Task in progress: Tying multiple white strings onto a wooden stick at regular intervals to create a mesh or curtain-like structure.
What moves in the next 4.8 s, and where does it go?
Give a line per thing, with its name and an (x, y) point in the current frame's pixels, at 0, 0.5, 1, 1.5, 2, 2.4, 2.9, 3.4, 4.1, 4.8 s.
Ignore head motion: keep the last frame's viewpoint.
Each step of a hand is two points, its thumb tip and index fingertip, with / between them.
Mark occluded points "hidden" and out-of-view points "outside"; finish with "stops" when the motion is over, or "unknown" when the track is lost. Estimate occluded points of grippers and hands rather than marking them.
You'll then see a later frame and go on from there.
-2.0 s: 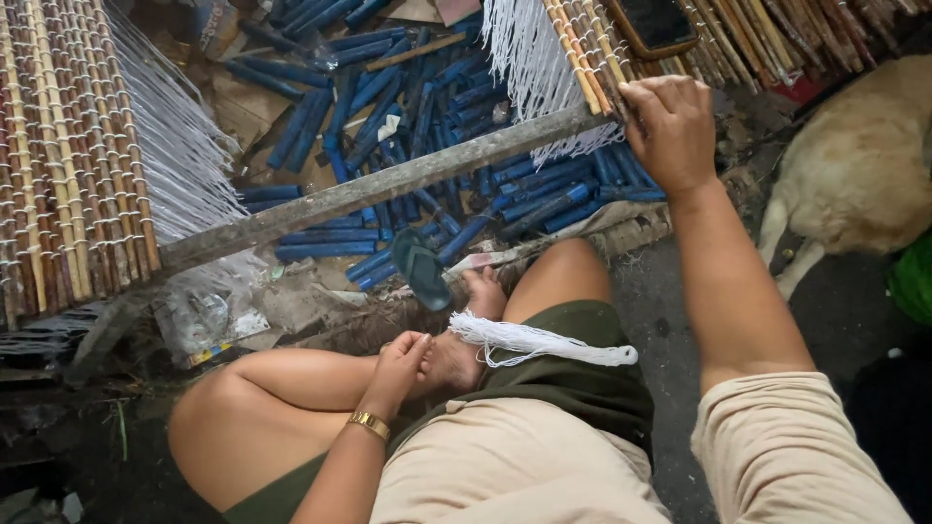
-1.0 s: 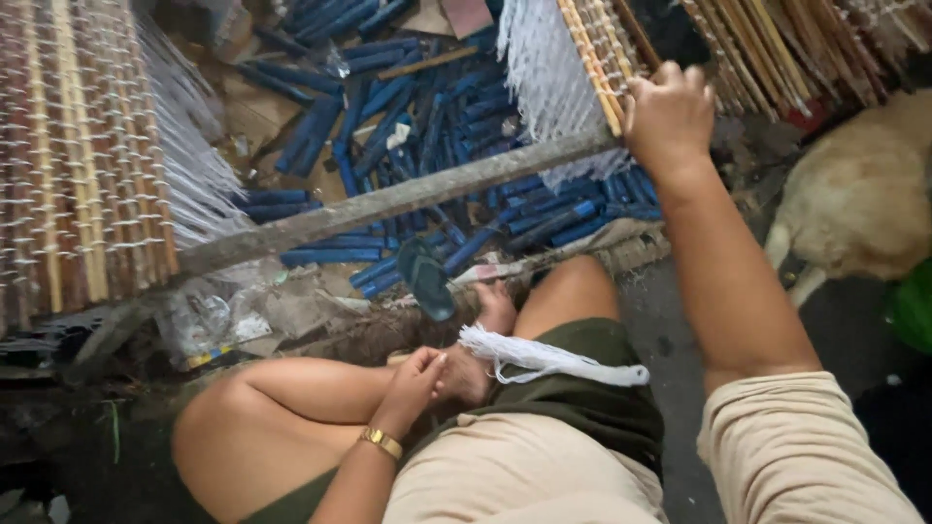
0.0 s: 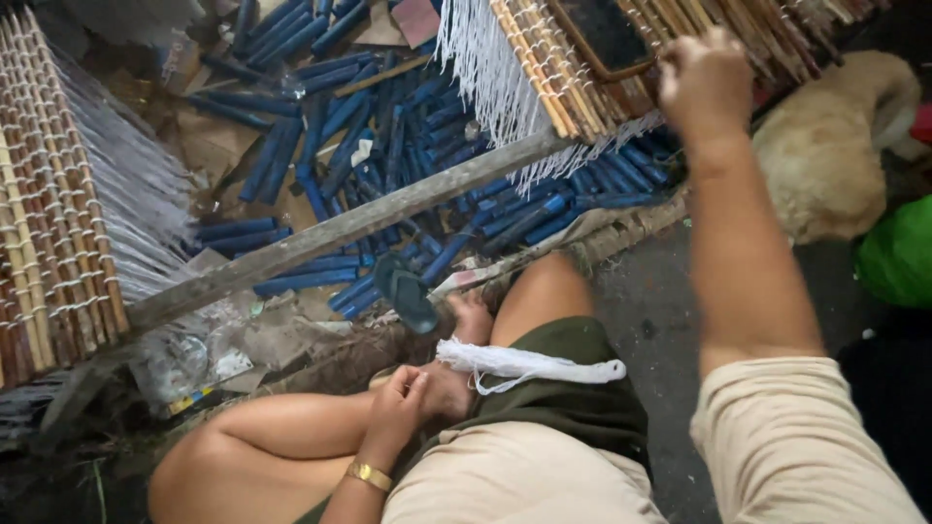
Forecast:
bundle of white strings: (527, 364) (507, 361) (498, 353) (412, 322) (419, 341) (453, 314) (397, 363) (358, 422) (429, 381) (429, 374)
long wooden stick: hidden outside outside (648, 497) (605, 501) (659, 382) (587, 344) (150, 398) (328, 387) (307, 381)
left hand: (424, 376)/(426, 385) (609, 404)/(582, 348) (568, 341)/(580, 345) (359, 330)/(395, 287) (363, 370)/(394, 330) (354, 358)/(364, 305) (344, 348)/(369, 332) (212, 370)/(224, 366) (390, 374)/(383, 324) (410, 383)/(410, 375)
right hand: (668, 65)/(668, 55) (697, 78)/(696, 36) (812, 163)/(798, 128) (499, 408)/(542, 403) (445, 411)/(476, 416) (535, 337)/(543, 325) (477, 341)/(467, 335) (480, 410)/(470, 381) (425, 379)/(404, 357) (413, 386)/(403, 356)

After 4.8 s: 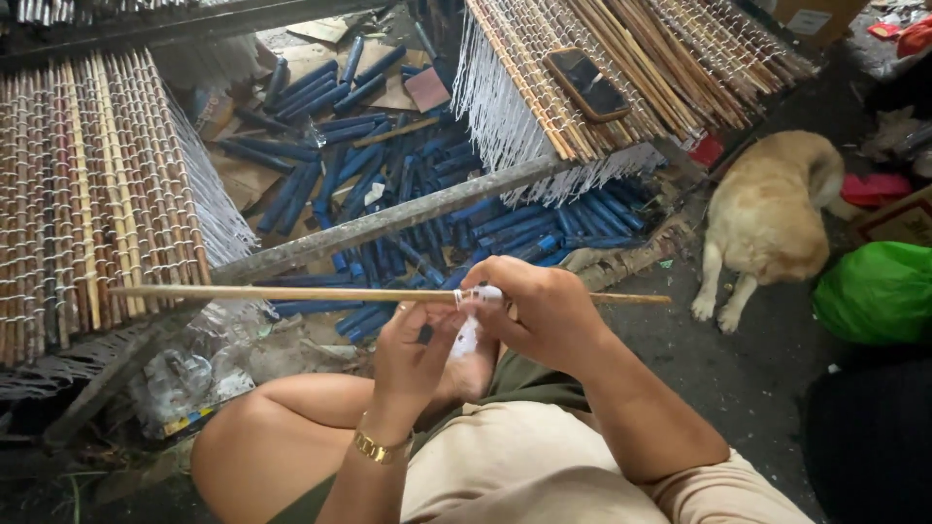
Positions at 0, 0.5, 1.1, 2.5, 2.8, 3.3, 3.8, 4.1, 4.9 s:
bundle of white strings: (467, 327) (469, 324) (464, 334) (463, 321) (467, 309) (468, 318) stops
long wooden stick: (393, 295) (397, 294) (400, 281) (395, 291) (388, 286) (402, 279) (399, 283) (414, 284) (443, 274)
left hand: (462, 317)/(461, 312) (464, 314)/(462, 309) (403, 296)/(424, 305) (465, 308)/(462, 300) (486, 313)/(467, 304) (438, 296)/(444, 300) (456, 300)/(470, 301) (455, 303)/(460, 300) (407, 292)/(401, 292)
right hand: (473, 302)/(465, 281) (469, 299)/(471, 288) (474, 292)/(482, 288) (467, 291)/(464, 280) (475, 281)/(473, 275) (504, 282)/(498, 281) (494, 285)/(498, 293) (497, 291)/(505, 289) (508, 277)/(521, 274)

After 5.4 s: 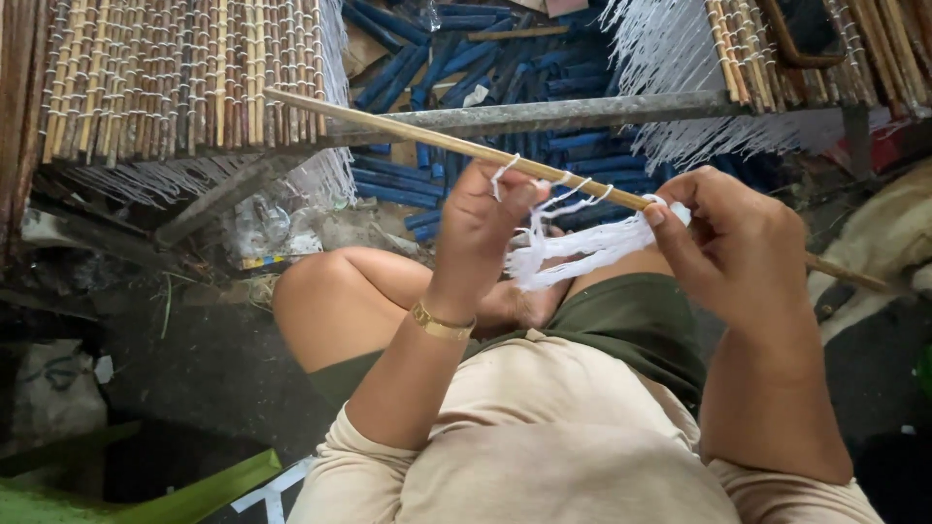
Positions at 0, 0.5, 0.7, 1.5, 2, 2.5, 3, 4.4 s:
bundle of white strings: (594, 243) (581, 227) (587, 233) (718, 190) (610, 224) (619, 234) (599, 241) (603, 237)
long wooden stick: (571, 180) (567, 166) (595, 170) outside (576, 175) (491, 165) (480, 150) (447, 137)
left hand: (538, 190)/(525, 183) (415, 151)/(436, 157) (402, 147)/(415, 126) (423, 204)/(443, 212) (600, 191)/(616, 203) (609, 239)/(615, 231) (569, 214)/(585, 216) (592, 232)/(593, 211)
right hand: (656, 208)/(667, 211) (637, 196)/(645, 186) (664, 198)/(671, 200) (783, 97)/(788, 102) (651, 206)/(653, 199) (635, 218)/(643, 212) (640, 211)/(651, 213) (637, 207)/(639, 217)

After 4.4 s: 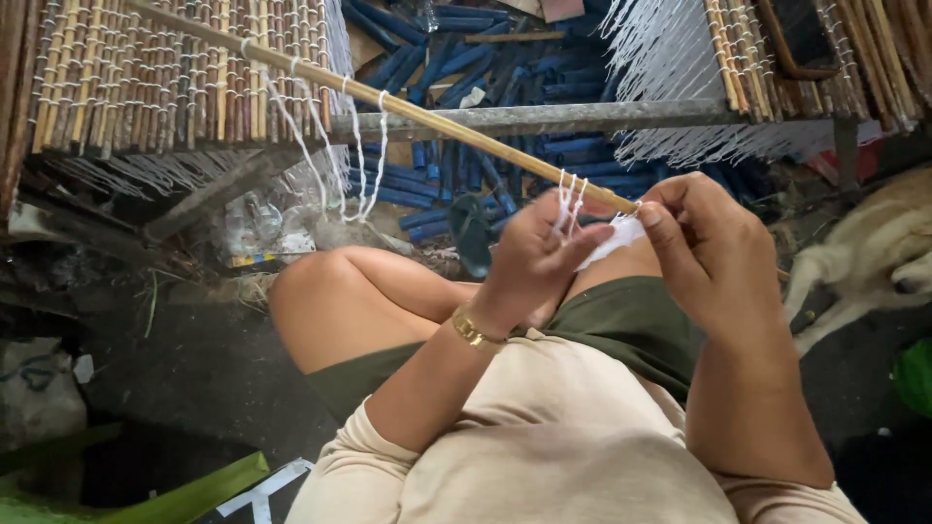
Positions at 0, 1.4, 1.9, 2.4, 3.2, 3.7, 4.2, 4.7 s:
bundle of white strings: (615, 237) (596, 245) (604, 229) (614, 216) (616, 229) (628, 232) stops
long wooden stick: (459, 131) (477, 142) (455, 124) (544, 129) (541, 161) (434, 135) (426, 123) (440, 119)
left hand: (606, 232)/(605, 211) (547, 191)/(565, 204) (503, 160)/(510, 210) (448, 140)/(467, 148) (586, 178)/(605, 167) (605, 215)/(624, 214) (630, 238)/(610, 233) (608, 212)/(625, 220)
right hand: (651, 208)/(651, 218) (671, 211)/(666, 187) (629, 201)/(637, 189) (678, 176)/(687, 172) (669, 212)/(659, 195) (675, 209)/(667, 202) (660, 209)/(662, 213) (650, 210)/(663, 205)

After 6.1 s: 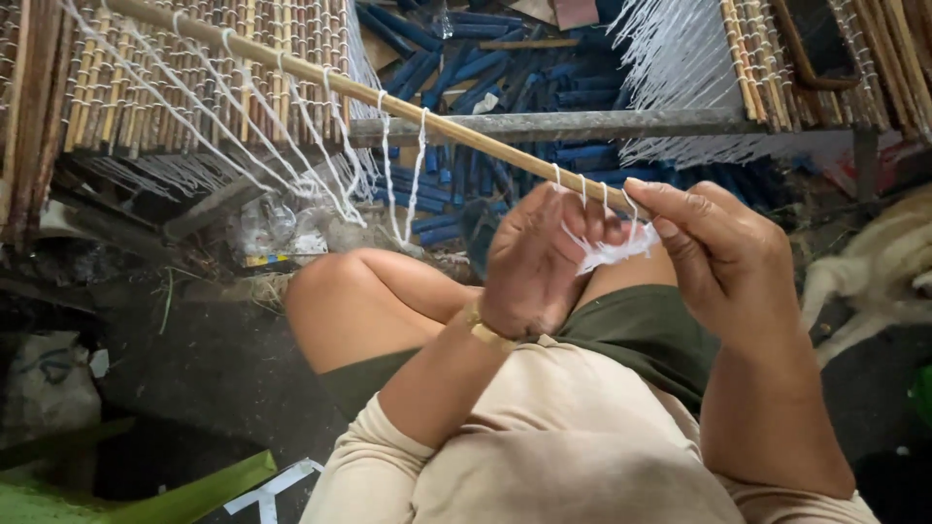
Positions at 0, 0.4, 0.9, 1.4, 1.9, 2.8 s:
bundle of white strings: (617, 250) (606, 238) (688, 210) (658, 232) (625, 233) (642, 236)
long wooden stick: (451, 130) (479, 129) (604, 54) (491, 106) (456, 116) (477, 120)
left hand: (556, 196)/(579, 238) (446, 166)/(465, 143) (454, 228)/(467, 243) (651, 217)/(653, 209) (596, 201)/(598, 215) (625, 232)/(633, 220)
right hand: (662, 222)/(639, 186) (667, 207)/(667, 196) (772, 131)/(771, 114) (695, 196)/(688, 182) (673, 210)/(667, 198) (682, 211)/(670, 201)

